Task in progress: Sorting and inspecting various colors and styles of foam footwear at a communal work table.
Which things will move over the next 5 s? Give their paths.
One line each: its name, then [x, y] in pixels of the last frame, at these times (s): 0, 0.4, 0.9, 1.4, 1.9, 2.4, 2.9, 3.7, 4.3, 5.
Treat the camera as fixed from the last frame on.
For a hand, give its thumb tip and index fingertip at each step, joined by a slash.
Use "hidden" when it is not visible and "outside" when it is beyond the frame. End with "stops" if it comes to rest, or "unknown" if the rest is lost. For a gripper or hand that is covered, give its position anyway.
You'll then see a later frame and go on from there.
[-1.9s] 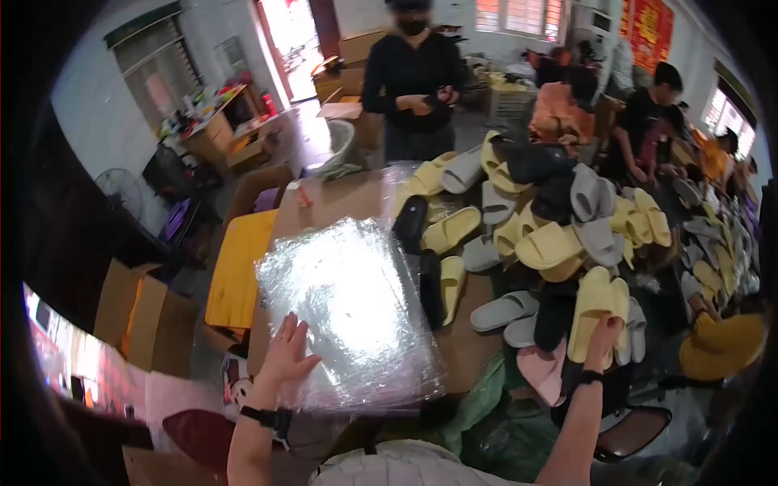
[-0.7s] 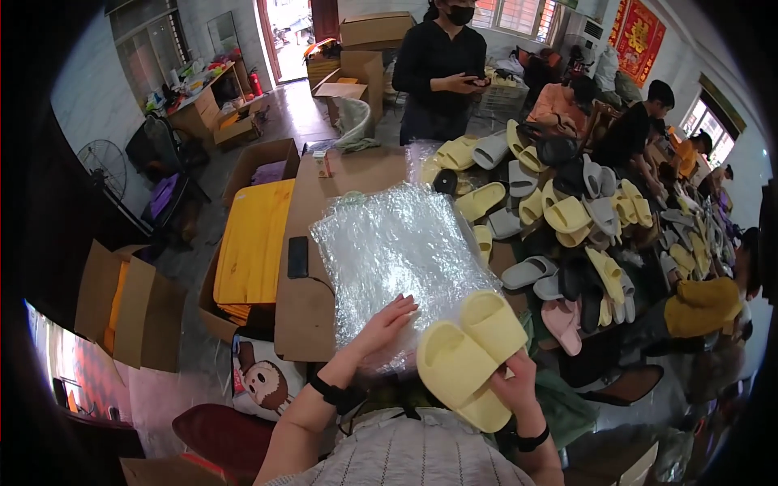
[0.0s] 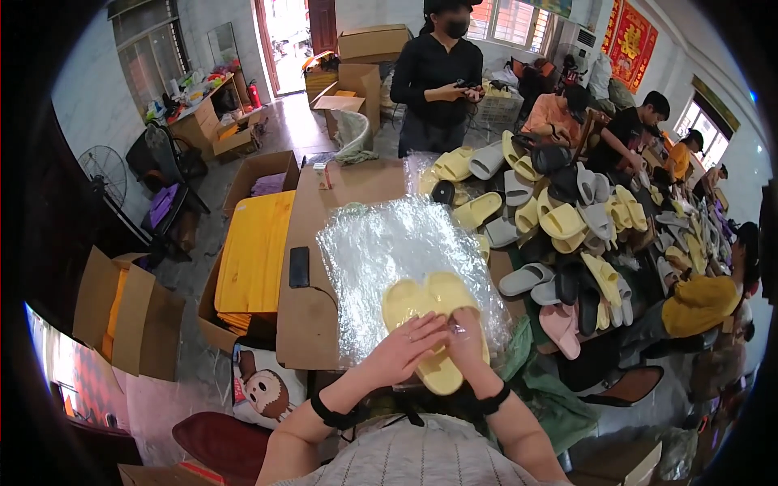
pair of yellow slides: [434, 323] [419, 284] [420, 277] [432, 287] [534, 391] [531, 403] hidden hidden hidden hidden
pair of black slides: [577, 292] [577, 292] [577, 292] [577, 292] [577, 292] [577, 292] [566, 283] [560, 300] [505, 317] [463, 352]
clear plastic bag: [413, 292] [413, 290] [415, 284] [428, 288] [526, 397] [530, 405] hidden hidden hidden hidden
left hand: [430, 353]/[447, 334] [402, 357]/[416, 334] [397, 314]/[386, 285] [394, 321]/[382, 292] [390, 320]/[384, 291] [388, 318]/[383, 291] [393, 321]/[385, 293] [397, 327]/[387, 295] [413, 343]/[417, 315] [409, 321]/[419, 298]
right hand: [441, 322]/[453, 324] [420, 340]/[431, 313] [413, 280]/[432, 283] [432, 283]/[441, 289] [543, 388]/[544, 397] [570, 372]/[572, 377] [567, 275]/[582, 275] [566, 310]/[564, 319] [518, 334]/[524, 339] [468, 364]/[483, 369]

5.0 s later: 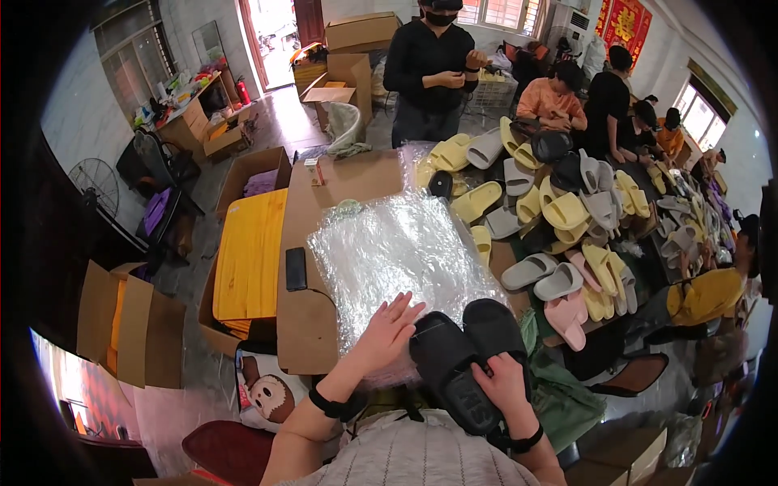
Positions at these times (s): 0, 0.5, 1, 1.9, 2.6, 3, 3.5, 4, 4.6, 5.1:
pair of black slides: [468, 358] [432, 312] [426, 294] [421, 285] [530, 371] [549, 394] hidden hidden hidden hidden
pair of grey slides: hidden [611, 271] [611, 271] [611, 271] [611, 271] [611, 271] [611, 271] [610, 262] [603, 248] [432, 293]
clear plastic bag: [401, 279] [410, 288] [417, 295] [414, 287] [518, 381] [543, 400] hidden hidden hidden hidden
left hand: [411, 326]/[420, 302] [432, 362]/[454, 339] [382, 332]/[385, 304] [395, 327]/[372, 294] [389, 329]/[373, 293] [391, 329]/[373, 295] [387, 333]/[371, 299] [390, 332]/[373, 298] [394, 333]/[375, 302] [395, 331]/[388, 308]
right hand: [474, 367]/[489, 371] [440, 315]/[453, 317] [449, 386]/[445, 372] [420, 283]/[434, 284] [545, 368]/[547, 378] [556, 396]/[563, 404] [581, 292]/[593, 291] [600, 279]/[615, 273] [588, 268]/[590, 263] [432, 310]/[441, 293]

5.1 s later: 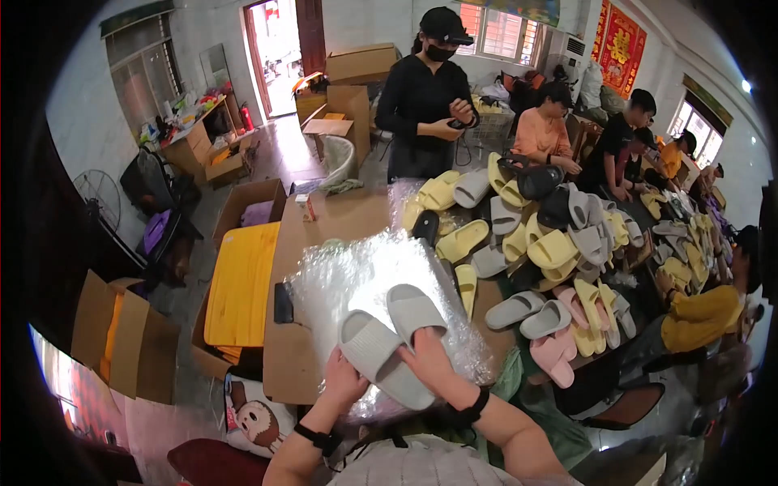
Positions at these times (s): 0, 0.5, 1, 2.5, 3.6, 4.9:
pair of grey slides: [393, 340] [409, 341] [508, 366] [404, 344] [386, 333] [536, 423]
clear plastic bag: [383, 304] [383, 304] [384, 322] [389, 328] [391, 325] [525, 430]
left hand: [371, 369]/[365, 347] [376, 368]/[361, 339] [382, 388]/[383, 353] [418, 400]/[437, 377] [367, 354]/[348, 324] [359, 361]/[345, 332]
right hand: [406, 351]/[416, 335] [421, 339]/[432, 337] [518, 365]/[521, 367] [418, 354]/[425, 352] [394, 323]/[408, 323] [544, 404]/[549, 409]

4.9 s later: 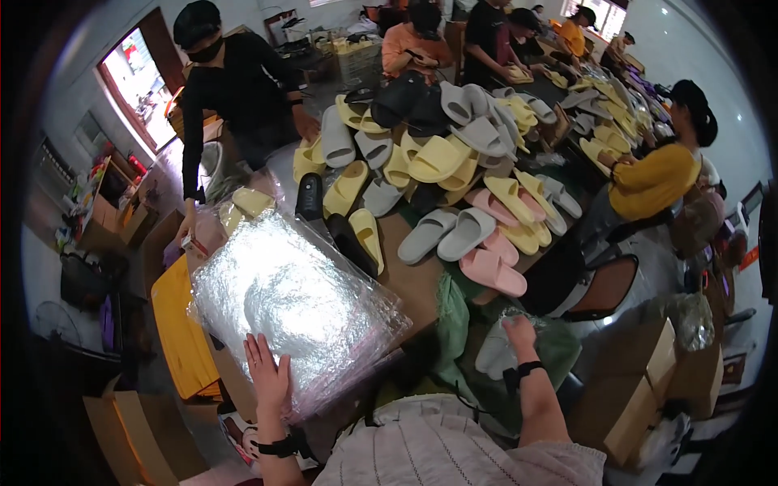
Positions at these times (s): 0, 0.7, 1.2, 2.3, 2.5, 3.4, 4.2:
pair of grey slides: [445, 234] [450, 238] [458, 249] [335, 292] [390, 297] [362, 369] [327, 336]
clear plastic bag: [295, 306] [295, 306] [295, 306] [295, 306] [286, 310] [285, 311] [281, 322]
left hand: [284, 357]/[258, 336] [290, 362]/[261, 342] [293, 357]/[263, 337] [302, 356]/[267, 331] [307, 363]/[278, 332] [291, 342]/[297, 326] [311, 367]/[320, 341]
right hand: [505, 319]/[515, 322] [443, 237]/[465, 226] [472, 249]/[476, 249] [336, 292]/[351, 291] [402, 293]/[413, 296] [384, 376]/[389, 363] [339, 345]/[346, 340]

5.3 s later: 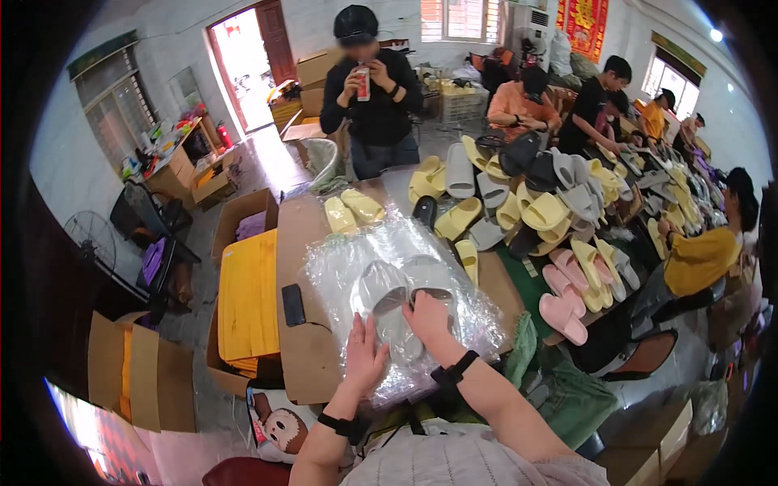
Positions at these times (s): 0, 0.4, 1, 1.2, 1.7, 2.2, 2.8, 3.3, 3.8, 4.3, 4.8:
pair of grey slides: [407, 301] [457, 322] [555, 412] [550, 397] hidden hidden hidden hidden hidden hidden hidden
pair of black slides: [519, 153] [519, 153] [519, 153] [519, 153] [519, 153] [519, 153] [519, 153] [475, 220] [496, 219] [482, 246] [390, 293]
black foam slides: [540, 173] [540, 173] [540, 173] [540, 173] [539, 176] [523, 203] [481, 268] [485, 270] hidden hidden hidden
clear plastic bag: [405, 304] [459, 326] [552, 413] [549, 399] hidden hidden hidden hidden hidden hidden hidden
left hand: [388, 345]/[369, 317] [390, 351]/[372, 322] [388, 351]/[372, 320] [390, 354]/[374, 324] [385, 359]/[367, 330] [388, 363]/[367, 333] unknown
right hand: [402, 303]/[418, 303] [462, 327]/[472, 330] [565, 412]/[571, 418] [574, 364]/[589, 363] [539, 174]/[552, 159] [515, 190]/[529, 182] [478, 265]/[479, 248] [480, 242]/[478, 225] [504, 215]/[518, 213] [492, 217]/[507, 212] [396, 278]/[399, 264]

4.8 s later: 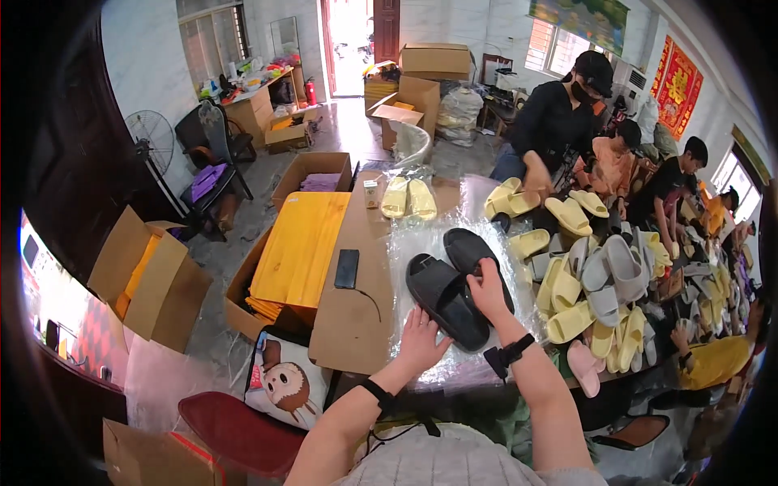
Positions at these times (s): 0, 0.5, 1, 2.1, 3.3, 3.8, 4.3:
pair of black slides: [459, 287] [463, 294] [550, 321] [506, 380] [499, 368] [497, 366] [505, 357]
left hand: [451, 337]/[434, 315] [450, 336]/[435, 312] [448, 344]/[448, 309] [450, 337]/[459, 325] [460, 349]/[474, 329] [459, 340]/[472, 317] [472, 353]/[490, 334]
right hand: [470, 275]/[476, 263] [456, 288]/[465, 279] [554, 322]/[562, 323] [512, 396]/[519, 382] [489, 365]/[499, 361] [486, 375]/[494, 367] [499, 360]/[509, 357]

